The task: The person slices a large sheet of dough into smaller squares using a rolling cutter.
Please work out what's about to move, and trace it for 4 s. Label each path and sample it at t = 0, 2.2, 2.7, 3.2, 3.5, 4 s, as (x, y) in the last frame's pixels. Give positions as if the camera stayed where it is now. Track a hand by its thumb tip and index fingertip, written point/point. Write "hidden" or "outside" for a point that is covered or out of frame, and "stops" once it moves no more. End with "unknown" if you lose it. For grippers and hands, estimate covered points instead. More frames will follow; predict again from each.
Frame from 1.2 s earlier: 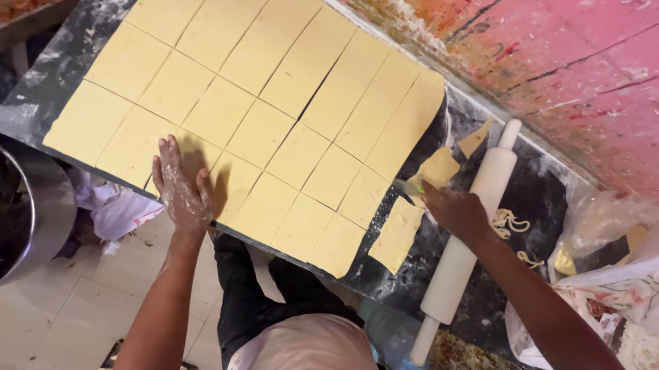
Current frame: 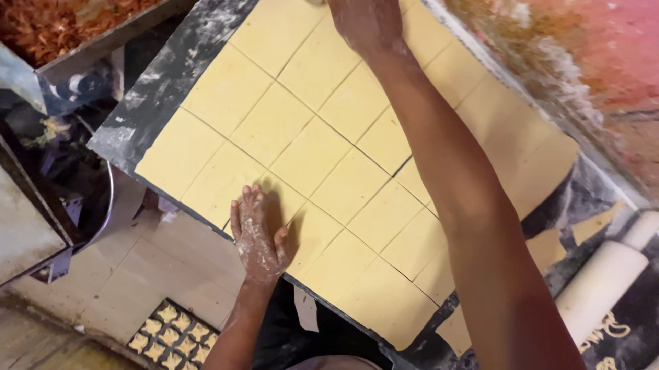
rolling cutter with green handle: (316, 2) hidden hidden hidden (513, 59) (568, 119)
left hand: (282, 225)/(259, 193) (294, 226)/(277, 192) (290, 207)/(277, 195) (287, 226)/(266, 189) (298, 233)/(275, 193) (309, 236)/(280, 197)

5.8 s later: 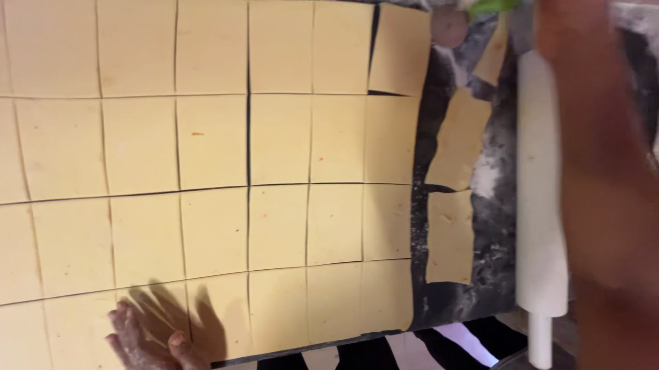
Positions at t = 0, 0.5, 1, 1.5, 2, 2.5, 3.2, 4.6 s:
white rolling pin: (540, 185) (540, 185) (540, 185) (540, 185) (540, 185) (540, 185) (540, 185) (569, 194)
cut dough square: (399, 49) (399, 49) (390, 64) (330, 66) stops
long thin dough strip: hidden (593, 22) (624, 65) stops
left hand: (173, 330)/(132, 311) (244, 289)/(208, 251) (240, 285)/(210, 246) (231, 288)/(196, 247) (245, 298)/(233, 257) (252, 298)/(234, 264) (246, 278)/(226, 245) (224, 306)/(196, 274)

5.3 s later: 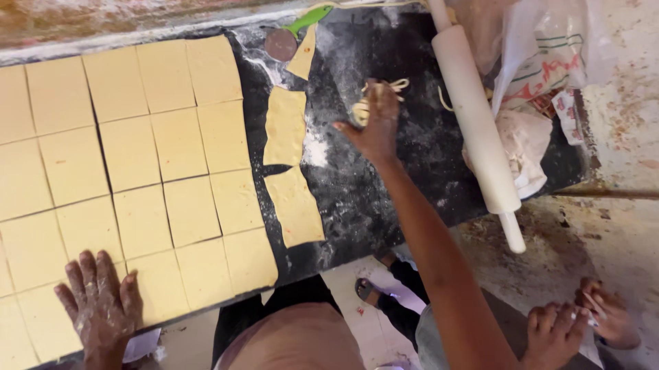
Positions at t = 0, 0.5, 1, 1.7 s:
rolling cutter with green handle: (291, 36) (291, 36) (360, 10) (366, 23)
long wavy dough offcut: (285, 126) (285, 126) (285, 126) (244, 67)
rectangular dough offcut: (295, 208) (295, 208) (295, 208) (284, 170)
left hand: (131, 279)/(100, 256) (130, 274)/(96, 250) (127, 275)/(92, 252) (303, 198)/(301, 165)
right hand: (343, 118)/(374, 85) outside (376, 17)/(376, 2) (251, 71)/(255, 41)

